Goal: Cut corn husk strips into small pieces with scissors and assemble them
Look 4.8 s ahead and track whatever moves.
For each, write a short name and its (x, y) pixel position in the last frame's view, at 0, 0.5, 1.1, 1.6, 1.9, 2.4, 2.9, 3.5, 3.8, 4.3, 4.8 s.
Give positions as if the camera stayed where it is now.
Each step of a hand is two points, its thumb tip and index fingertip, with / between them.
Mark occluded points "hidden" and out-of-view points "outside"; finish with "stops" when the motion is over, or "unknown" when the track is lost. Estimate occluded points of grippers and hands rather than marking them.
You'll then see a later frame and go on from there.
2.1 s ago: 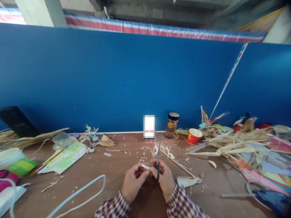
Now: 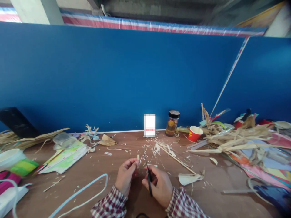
right hand: (144, 181)/(144, 169) (143, 183)/(143, 180) (143, 184)/(142, 180) (142, 183)/(141, 178) (143, 181)/(142, 174) (142, 182)/(140, 177) (142, 183)/(141, 178) stops

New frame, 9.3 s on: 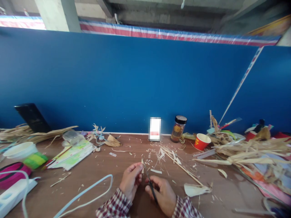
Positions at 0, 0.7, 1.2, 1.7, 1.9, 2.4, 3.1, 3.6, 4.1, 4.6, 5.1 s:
left hand: (144, 164)/(142, 166) (142, 164)/(140, 167) (143, 164)/(141, 164) (143, 164)/(142, 167) (144, 164)/(142, 167) (144, 165)/(142, 167) (144, 164)/(142, 166) (139, 164)/(138, 161) (145, 165)/(143, 165) stops

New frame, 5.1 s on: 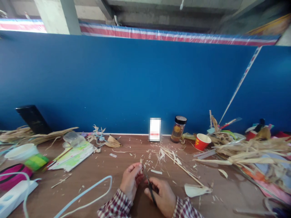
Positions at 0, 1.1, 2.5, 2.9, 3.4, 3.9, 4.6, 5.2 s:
left hand: (142, 164)/(141, 165) (143, 165)/(141, 165) (143, 165)/(141, 165) (142, 164)/(141, 165) (141, 164)/(140, 164) (139, 164)/(137, 160) (143, 163)/(144, 161) (141, 163)/(143, 161)
right hand: (145, 190)/(145, 188) (146, 188)/(145, 189) (145, 188)/(144, 187) (147, 186)/(145, 186) (148, 186)/(146, 184) (146, 187)/(145, 184) (148, 185)/(146, 181) (147, 184)/(147, 180)

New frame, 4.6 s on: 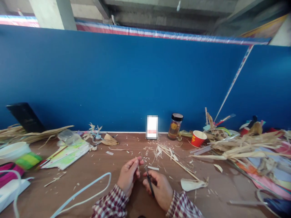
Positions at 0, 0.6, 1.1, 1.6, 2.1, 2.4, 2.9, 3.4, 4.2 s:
black-handled scissors: (149, 180) (149, 179) (148, 181) (147, 182) (147, 183) (147, 183) (147, 182) (147, 182) (161, 170)
small tapered corn husk piece: (137, 161) (137, 159) (139, 160) (139, 161) (139, 162) (139, 162) (139, 162) (139, 162) (127, 155)
left hand: (140, 160)/(141, 157) (138, 160)/(140, 158) (139, 162)/(139, 161) (139, 161)/(139, 164) (139, 161)/(139, 162) (139, 161)/(139, 162) (140, 162)/(139, 161) (139, 161)/(139, 161) (129, 157)/(127, 153)
right hand: (144, 180)/(143, 178) (144, 180)/(144, 176) (143, 182)/(142, 179) (142, 186)/(141, 181) (143, 185)/(142, 181) (143, 185)/(142, 181) (143, 184)/(142, 181) (143, 184)/(142, 184) (158, 175)/(161, 166)

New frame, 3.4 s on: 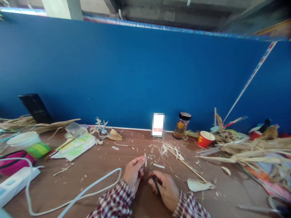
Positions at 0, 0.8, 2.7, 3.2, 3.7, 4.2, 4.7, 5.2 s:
black-handled scissors: (154, 179) (168, 168) (152, 175) stops
small tapered corn husk piece: (145, 159) (133, 151) (138, 153) (139, 154) (139, 152) (139, 153) (140, 154) (140, 155)
left hand: (146, 158)/(145, 158) (135, 153)/(134, 149) (141, 156)/(138, 153) (141, 156)/(138, 153) stops
right hand: (150, 180)/(148, 180) (165, 173)/(168, 164) unknown

